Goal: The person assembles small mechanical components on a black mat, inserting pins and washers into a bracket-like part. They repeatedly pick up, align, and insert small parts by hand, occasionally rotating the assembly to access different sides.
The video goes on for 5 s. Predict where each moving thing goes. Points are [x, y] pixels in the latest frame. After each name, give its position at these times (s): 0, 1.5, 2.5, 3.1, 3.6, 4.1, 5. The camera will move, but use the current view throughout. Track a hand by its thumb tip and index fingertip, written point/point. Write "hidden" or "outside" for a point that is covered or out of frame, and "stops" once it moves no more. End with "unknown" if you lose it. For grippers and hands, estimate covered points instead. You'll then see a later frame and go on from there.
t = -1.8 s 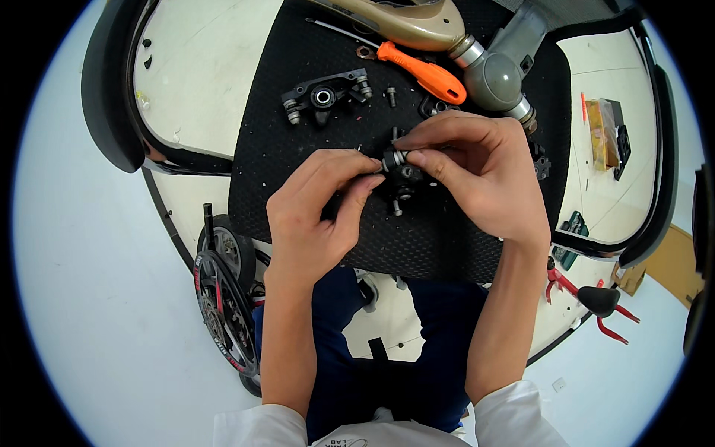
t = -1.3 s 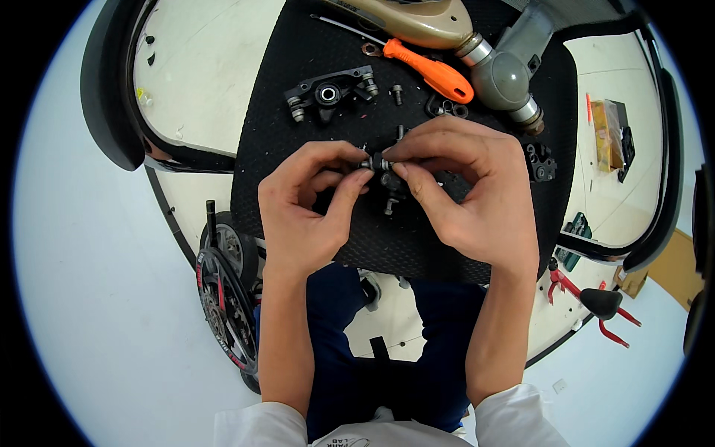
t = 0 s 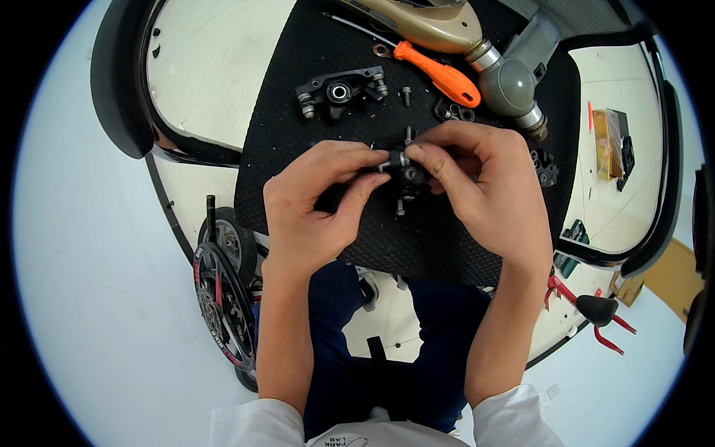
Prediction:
black brake caliper with silver bolts: [408, 177] [414, 174] [405, 176] [398, 167] [371, 168] [442, 383] hidden
left hand: [374, 175]/[378, 153] [404, 174]/[403, 143] [391, 160]/[387, 135] [382, 143]/[366, 120] [365, 144]/[356, 123] [435, 358]/[444, 303] unknown
right hand: [416, 155]/[416, 150] [437, 163]/[432, 142] [424, 159]/[429, 150] [405, 138]/[404, 124] [390, 151]/[392, 130] [491, 404]/[501, 365] unknown

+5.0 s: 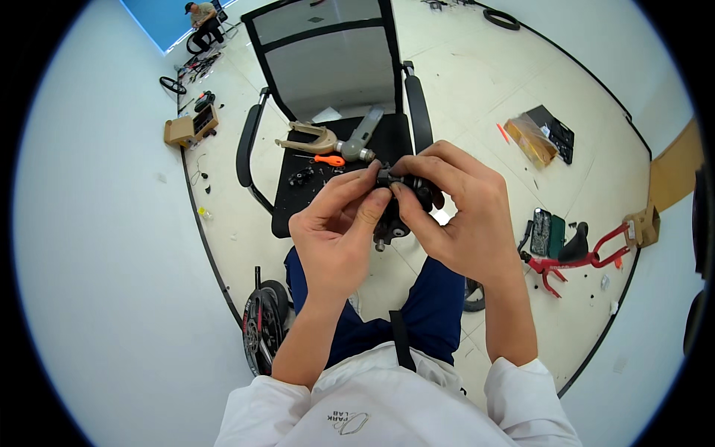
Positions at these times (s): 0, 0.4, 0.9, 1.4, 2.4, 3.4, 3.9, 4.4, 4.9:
black brake caliper with silver bolts: [397, 209] [343, 222] [281, 225] [279, 235] [311, 231] [328, 224] [351, 195] [348, 192] [343, 191]
left hand: [382, 195]/[373, 164] [328, 208]/[321, 182] [273, 214]/[264, 188] [261, 220]/[254, 189] [295, 218]/[285, 191] [320, 222]/[317, 210] [344, 195]/[344, 188] [340, 191]/[341, 184] [337, 186]/[340, 180]
right hand: [404, 197]/[401, 169] [348, 204]/[340, 185] [295, 225]/[277, 194] [304, 212]/[290, 196] [332, 205]/[328, 198] [339, 206]/[346, 218] [358, 186]/[362, 192] [354, 183]/[356, 192] [349, 189]/[351, 183]

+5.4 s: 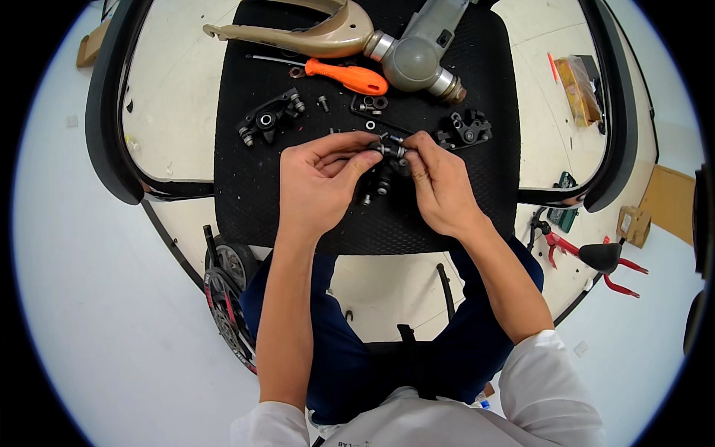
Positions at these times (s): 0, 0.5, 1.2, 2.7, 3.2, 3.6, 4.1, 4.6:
black brake caliper with silver bolts: [388, 169] [394, 179] [395, 177] [360, 173] [346, 198] [348, 200] [342, 200] [347, 212]
long black hex key: [382, 123] [382, 123] [382, 123] [378, 122] [393, 147] [389, 151] [381, 158] [400, 166]
left hand: [375, 158]/[372, 136] [376, 177]/[377, 156] [382, 176]/[384, 154] [355, 158]/[356, 146] [326, 147]/[365, 150] [331, 150]/[369, 161] [327, 149]/[360, 158] [342, 165]/[374, 169]
right hand: [405, 156]/[405, 154] [411, 158]/[412, 170] [406, 163]/[406, 161] [394, 137]/[391, 118] [396, 152]/[390, 164] [391, 164]/[391, 155] [378, 173]/[375, 176] [400, 174]/[403, 162]

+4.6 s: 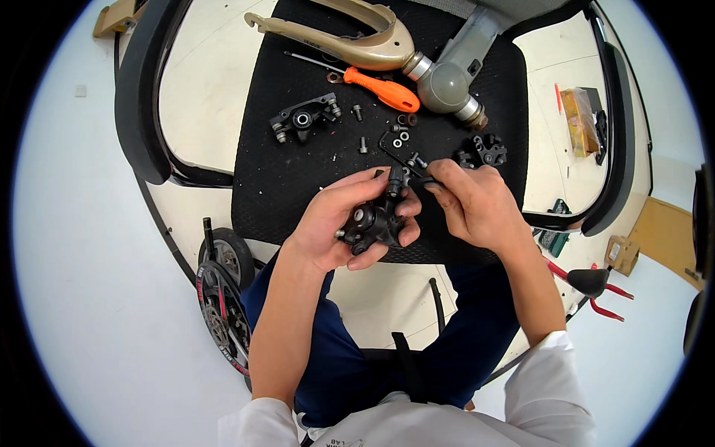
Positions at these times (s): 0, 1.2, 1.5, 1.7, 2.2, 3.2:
black brake caliper with silver bolts: [378, 218] [412, 204] [408, 203] [398, 195] [395, 200] [392, 218]
long black hex key: [430, 181] [461, 236] [471, 241] [476, 213] [459, 230] [465, 132]
left hand: [377, 173]/[407, 180] [419, 207]/[419, 178] [421, 202]/[426, 187] [410, 175]/[422, 176] [403, 169]/[423, 174] [397, 165]/[422, 185]
right hand: [427, 188]/[433, 177] [438, 192]/[455, 220] [441, 196]/[443, 230] [453, 165]/[431, 187] [474, 225]/[461, 208] [474, 63]/[447, 85]

